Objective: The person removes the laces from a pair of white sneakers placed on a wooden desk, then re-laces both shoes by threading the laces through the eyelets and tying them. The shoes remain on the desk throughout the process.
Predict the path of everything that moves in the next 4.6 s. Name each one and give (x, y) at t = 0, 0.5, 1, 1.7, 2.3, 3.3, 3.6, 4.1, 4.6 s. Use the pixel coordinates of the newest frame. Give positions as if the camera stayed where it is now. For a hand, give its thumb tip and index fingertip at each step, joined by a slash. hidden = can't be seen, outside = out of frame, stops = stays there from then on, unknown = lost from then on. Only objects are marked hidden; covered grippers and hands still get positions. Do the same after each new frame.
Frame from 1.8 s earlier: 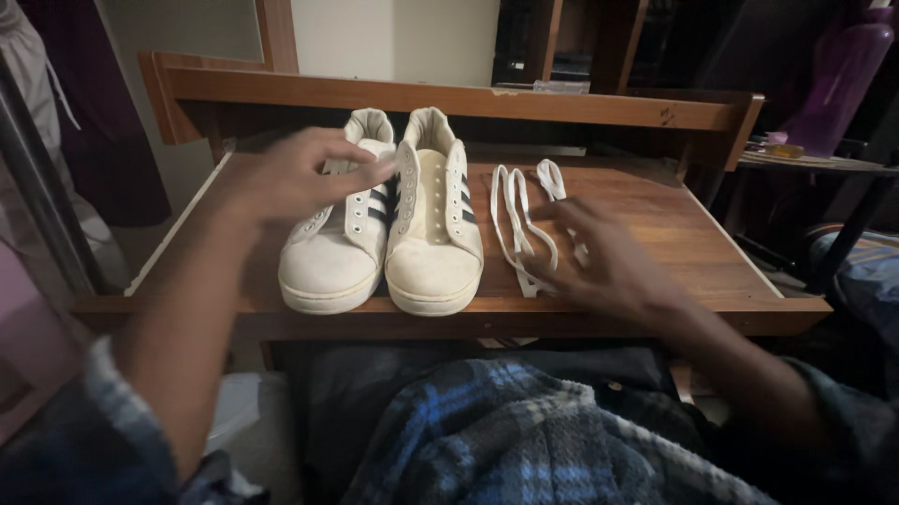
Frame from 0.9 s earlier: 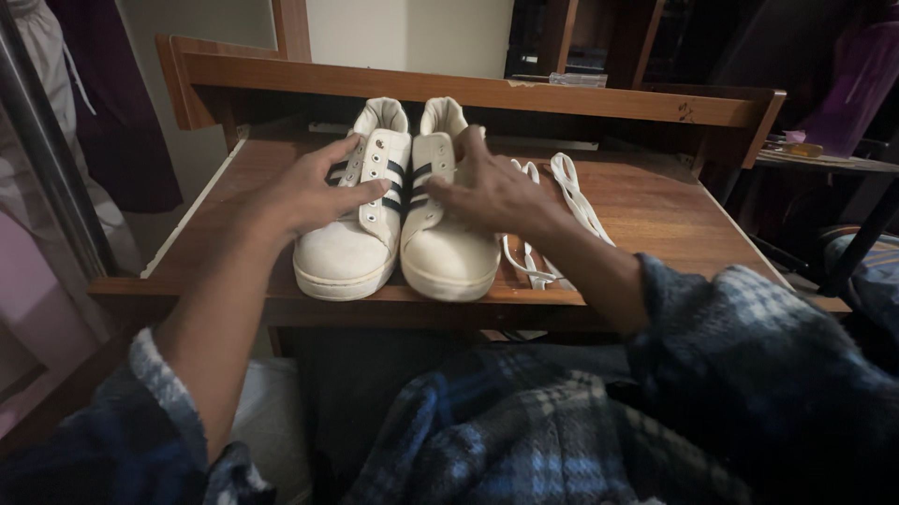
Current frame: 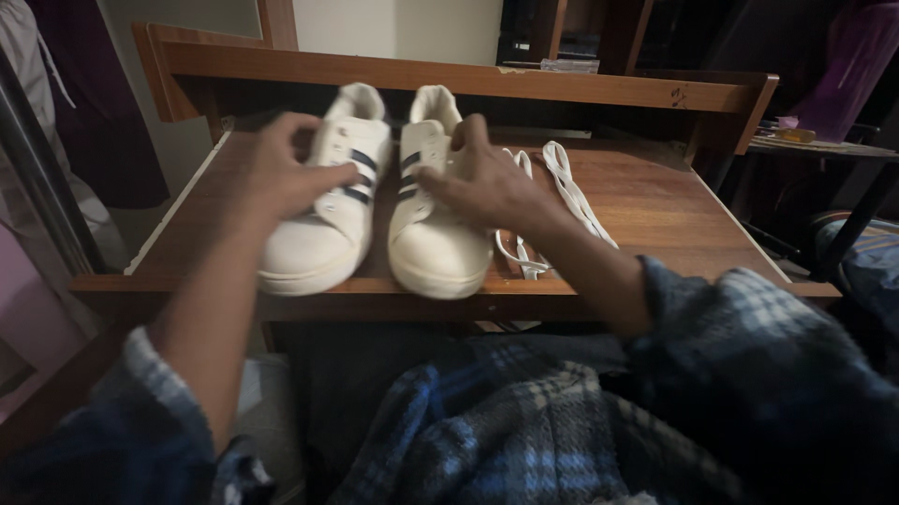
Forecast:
white sneaker with black stripes: (330, 201) (270, 196) (222, 207) stops
white sneaker with black stripes: (437, 201) (391, 200) (391, 200) (394, 197) (371, 201) (339, 200) stops
white shoelace: (521, 236) (521, 236) (482, 224) (439, 214) (433, 215) (447, 217) (468, 239) (486, 215) (431, 192)
left hand: (356, 183)/(317, 129) (294, 178)/(249, 128) (326, 128)/(306, 103) (451, 265)/(442, 196) (434, 258)/(422, 211) (359, 166)/(336, 129) (477, 243)/(463, 201) (453, 270)/(457, 250) (453, 254)/(462, 242)
right hand: (418, 176)/(457, 142) (453, 162)/(493, 105) (445, 189)/(471, 200) (459, 263)/(457, 243) (467, 187)/(474, 182) (482, 156)/(483, 149) (452, 158)/(450, 155) (552, 209)/(545, 194) (429, 184)/(460, 184)

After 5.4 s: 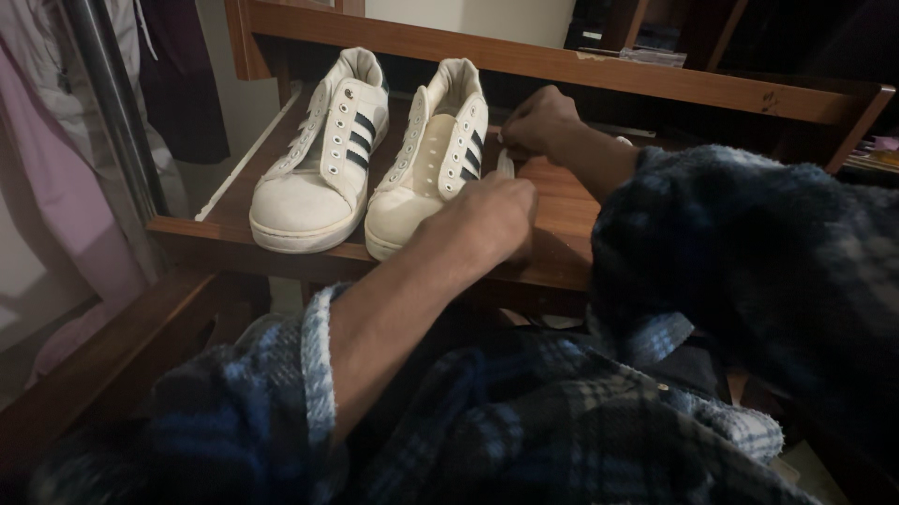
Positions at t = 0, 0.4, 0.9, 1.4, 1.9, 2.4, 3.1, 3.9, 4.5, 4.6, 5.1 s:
white sneaker with black stripes: (323, 160) (323, 160) (323, 160) (323, 160) (323, 160) (323, 160) (351, 65) (602, 193) (613, 194) (614, 195) (633, 197)
white shoelace: (506, 168) (506, 173) (505, 168) (510, 166) (508, 163) (537, 166) stops
white shoelace: (676, 161) (676, 161) (676, 161) (676, 161) (676, 161) (676, 161) (676, 197) (689, 205) (683, 204) (683, 202) (710, 207)
left hand: (516, 211)/(518, 215) (517, 251)/(531, 242) (511, 226)/(514, 227) (519, 207)/(519, 212) (522, 240)/(515, 234) (378, 117)/(343, 102) (386, 25)/(363, 38) (633, 174)/(592, 108) (654, 174)/(601, 107) (654, 177)/(603, 100) (684, 176)/(627, 116)
right hand: (503, 137)/(510, 133) (505, 135)/(513, 131) (504, 135)/(514, 133) (509, 133)/(517, 130) (525, 114)/(524, 124) (660, 137)/(652, 128) (652, 180)/(658, 172) (663, 186)/(667, 185) (651, 206)/(677, 201) (647, 207)/(665, 196) (682, 220)/(720, 186)

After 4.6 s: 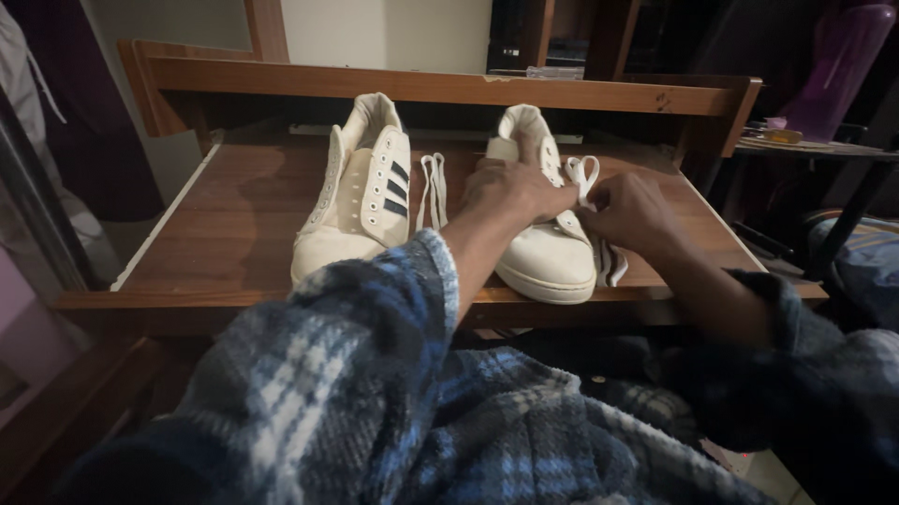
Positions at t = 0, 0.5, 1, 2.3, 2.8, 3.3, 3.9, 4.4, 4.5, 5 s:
white sneaker with black stripes: (538, 212) (557, 210) (564, 210) (574, 210) stops
white shoelace: (594, 215) (622, 214) (626, 217) (623, 216) (653, 216) (655, 218) (655, 220) (650, 205) stops
left hand: (573, 189)/(518, 123) (601, 185)/(543, 134) (605, 164)/(546, 128) (604, 177)/(555, 134) (611, 179)/(561, 135) (609, 180)/(559, 136) (607, 179)/(557, 136) (597, 161)/(540, 105) (531, 176)/(499, 123) (438, 264)/(432, 216)
right hand: (576, 216)/(591, 204) (609, 223)/(637, 188) (618, 236)/(651, 208) (617, 208)/(611, 182) (643, 241)/(646, 220) (647, 268)/(647, 238) (662, 258)/(659, 225) (644, 228)/(658, 178) (631, 231)/(641, 171) (590, 240)/(602, 178)

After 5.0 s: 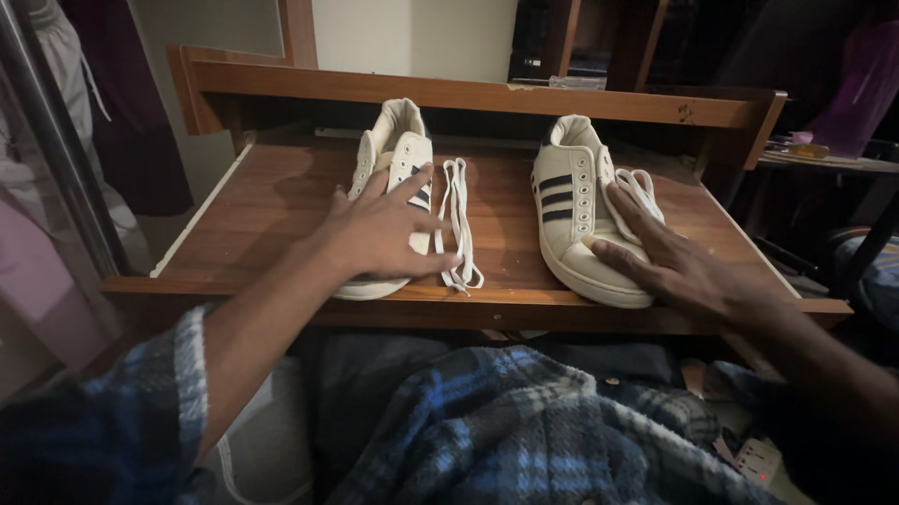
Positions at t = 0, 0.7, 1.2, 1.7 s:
left hand: (451, 268)/(446, 221) (373, 205)/(326, 158) (455, 234)/(447, 204) (458, 238)/(450, 218)
right hand: (599, 247)/(612, 187) (685, 213)/(696, 197) (627, 247)/(630, 189) (619, 257)/(595, 207)

